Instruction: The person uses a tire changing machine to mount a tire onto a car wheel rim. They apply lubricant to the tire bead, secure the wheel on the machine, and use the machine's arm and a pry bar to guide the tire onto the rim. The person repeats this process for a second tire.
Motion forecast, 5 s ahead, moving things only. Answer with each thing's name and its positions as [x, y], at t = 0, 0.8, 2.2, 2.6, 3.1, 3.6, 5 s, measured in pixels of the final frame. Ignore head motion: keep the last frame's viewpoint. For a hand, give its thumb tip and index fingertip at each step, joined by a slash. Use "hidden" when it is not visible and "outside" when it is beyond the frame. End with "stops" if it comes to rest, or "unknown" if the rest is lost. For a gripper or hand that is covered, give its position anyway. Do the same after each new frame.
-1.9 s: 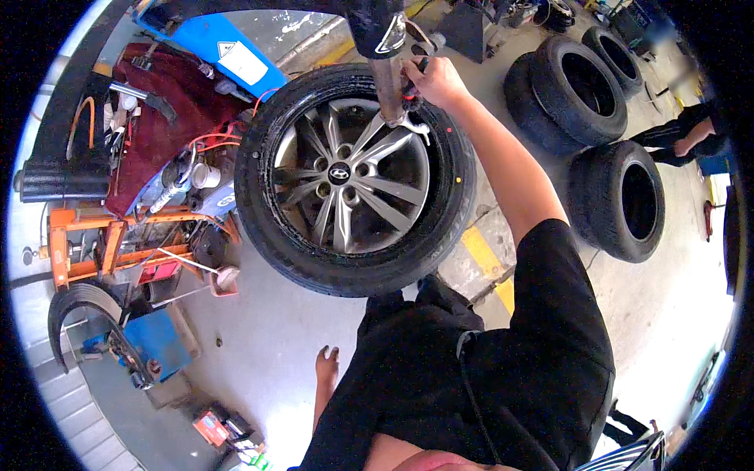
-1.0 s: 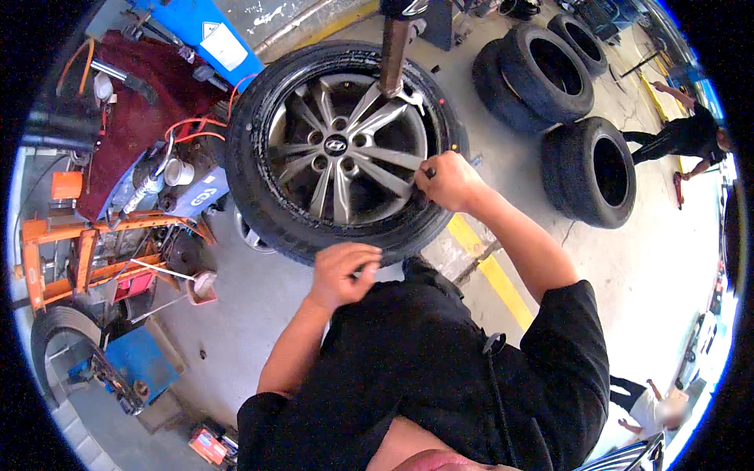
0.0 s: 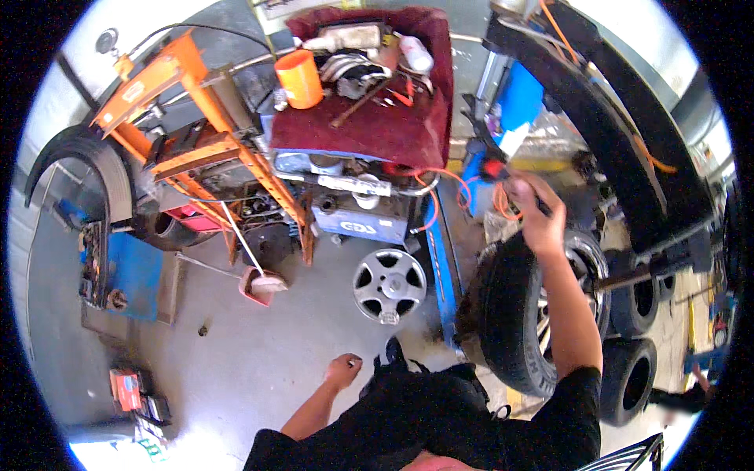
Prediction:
black tire on silver Hyundai alloy wheel: [544, 309] [544, 309] [538, 303] [534, 304] [520, 301] stops
red and black lubricant brush: [509, 179] [440, 95] hidden hidden hidden hidden hidden
left hand: [360, 365]/[358, 361] [427, 366]/[428, 358] [585, 386]/[589, 380] [566, 400]/[571, 396] [547, 414]/[549, 410] [524, 421]/[524, 416] [463, 389]/[461, 389]
right hand: [520, 183]/[515, 178] [449, 191]/[441, 168] [590, 408]/[588, 403] [606, 360]/[604, 356] [593, 330]/[594, 330] [583, 348]/[597, 341] [573, 356]/[586, 355]

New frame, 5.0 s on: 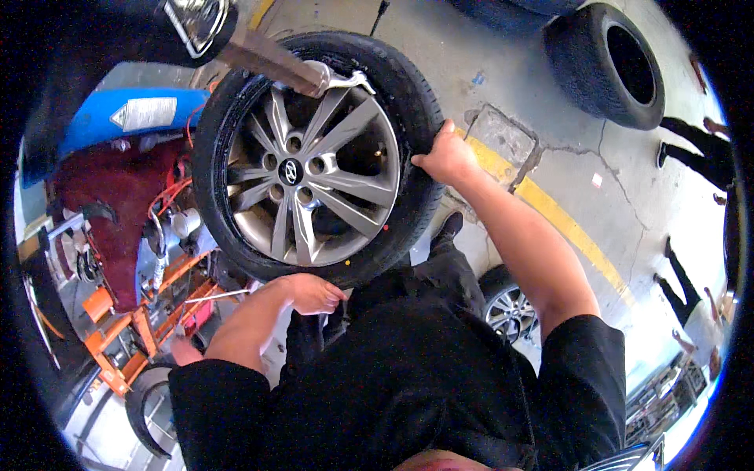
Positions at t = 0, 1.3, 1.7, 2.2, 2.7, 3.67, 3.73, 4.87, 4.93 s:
left hand: [323, 309]/[328, 306] [456, 169]/[458, 143] [438, 227]/[445, 195] [436, 242]/[447, 215] [424, 260]/[434, 237] [368, 288]/[387, 273] [367, 285]/[390, 269] [370, 291]/[350, 288] [359, 286]/[342, 288]
right hand: [413, 164]/[452, 128] [402, 111]/[424, 86] [400, 119]/[418, 65] [405, 126]/[425, 71] [409, 137]/[440, 86] [398, 113]/[431, 81] [398, 114]/[432, 84] [388, 111]/[415, 68] [388, 108]/[414, 68]

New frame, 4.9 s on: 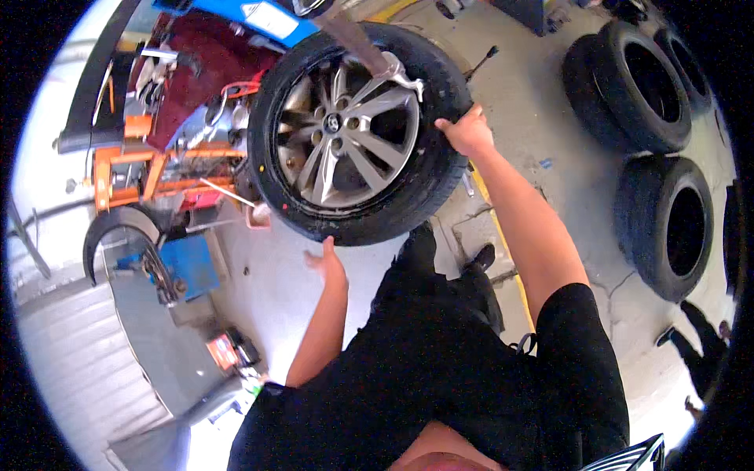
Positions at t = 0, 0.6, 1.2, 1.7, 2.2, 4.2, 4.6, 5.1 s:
black tire on silver Hyundai alloy wheel: [351, 132] [356, 132] [361, 131] [363, 134] [363, 133] [374, 132] [373, 129] [365, 129]
left hand: [332, 241]/[320, 235] [347, 214]/[330, 238] [333, 221]/[315, 237] [312, 210]/[295, 215] [293, 193]/[282, 191] [369, 248]/[375, 213] [347, 250]/[357, 222] [321, 244]/[333, 226]
right hand: [439, 125]/[481, 110] [450, 123]/[485, 107] [451, 148]/[492, 132] [439, 175]/[490, 164] [419, 189]/[476, 189] [432, 118]/[473, 100] [439, 132]/[481, 118] [429, 160]/[477, 154]

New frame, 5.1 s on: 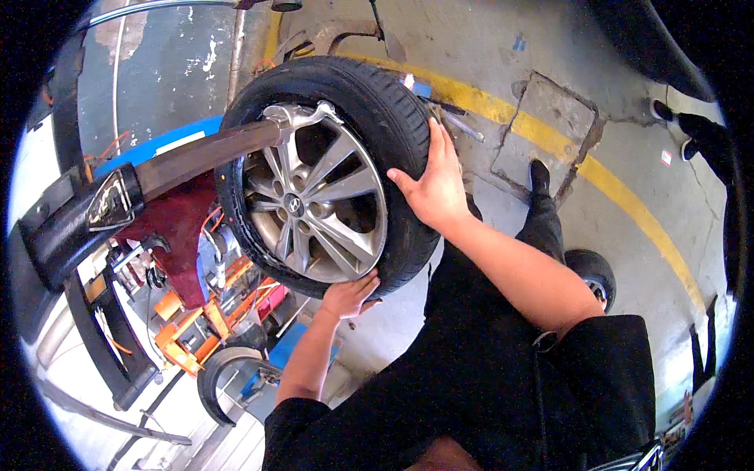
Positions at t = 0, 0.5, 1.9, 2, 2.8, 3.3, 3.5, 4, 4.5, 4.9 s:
black tire on silver Hyundai alloy wheel: [320, 186] [320, 196] [308, 200] [307, 190] [309, 189] [310, 200] [310, 195] [301, 218] [310, 199] [312, 195]
tire changer swing arm with mounting head: [112, 200] [112, 200] [112, 200] [112, 200] [112, 200] [112, 200] [112, 200] [112, 200] [105, 142] [71, 294]
left hand: [376, 301]/[374, 279] [442, 219]/[407, 176] [443, 165]/[390, 131] [438, 149]/[382, 118] [446, 178]/[398, 141] [443, 194]/[405, 151] [445, 195]/[420, 154] [436, 236]/[428, 205] [444, 248]/[438, 224] [445, 258]/[441, 240]
right hand: [397, 172]/[439, 120] [359, 109]/[387, 51] [365, 118]/[399, 62] [357, 109]/[391, 54] [375, 122]/[402, 74] [375, 123]/[396, 75] [375, 127]/[398, 77] [164, 115]/[206, 82] unknown

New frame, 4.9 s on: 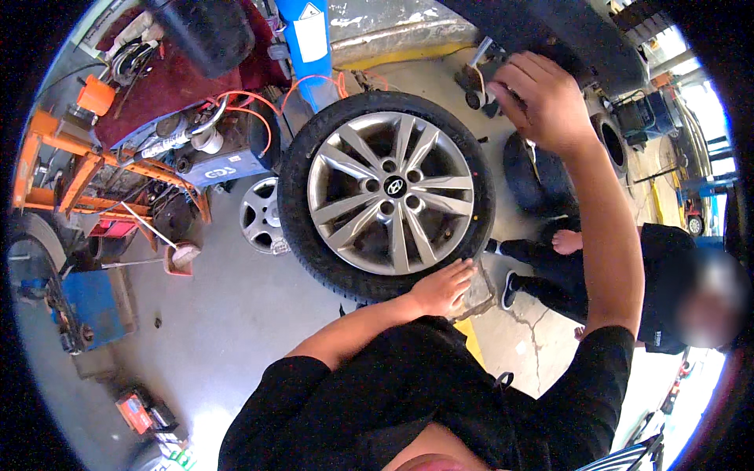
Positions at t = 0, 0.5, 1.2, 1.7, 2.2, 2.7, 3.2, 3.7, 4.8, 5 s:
black tire on silver Hyundai alloy wheel: [389, 195] [387, 196] [381, 197] [379, 200] [383, 176] [395, 180] [361, 211] [327, 251] [325, 273] [325, 273]
tire changer swing arm with mounting head: [554, 59] [553, 37] [553, 39] [553, 39] hidden hidden hidden hidden hidden hidden
left hand: [459, 297]/[466, 284] [369, 252]/[369, 230] [369, 243]/[358, 210] [372, 231]/[344, 201] [351, 207]/[343, 168] [328, 167]/[378, 121] [363, 143]/[419, 169] [338, 241]/[362, 241] [391, 1]/[394, 6] [339, 5]/[335, 9]
right hand: [500, 88]/[508, 81] [510, 55]/[515, 51] [415, 184]/[429, 182] [405, 182]/[428, 191] [420, 165]/[441, 186] [433, 221]/[417, 253] [358, 260]/[315, 270] [310, 265]/[289, 258] [435, 132]/[431, 145] [510, 98]/[510, 106]

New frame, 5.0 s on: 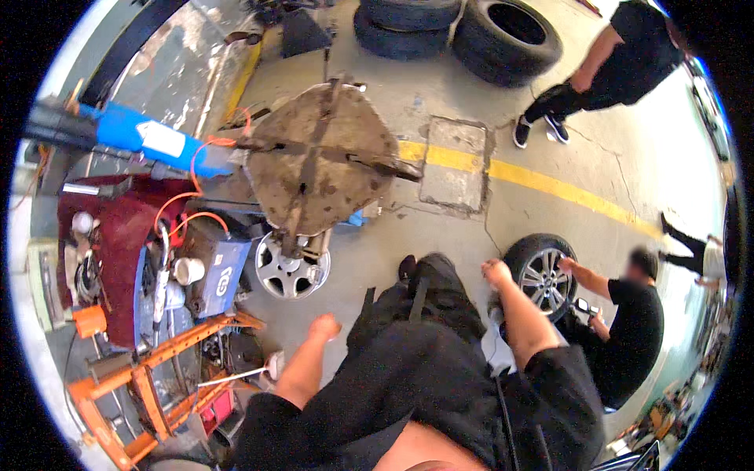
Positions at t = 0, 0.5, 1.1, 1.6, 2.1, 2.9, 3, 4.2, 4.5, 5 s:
thin blue air hose: hidden hidden hidden hidden hidden outside outside [170, 446] [166, 441] [178, 469]
left hand: [340, 325]/[333, 318] [379, 339]/[377, 338] [353, 325]/[351, 325] unknown
right hand: [479, 276]/[481, 276] [441, 209]/[441, 204] [311, 331]/[306, 325] [278, 421]/[259, 434] outside outside outside [198, 457]/[202, 456] [200, 463]/[204, 461] [206, 456]/[205, 446]

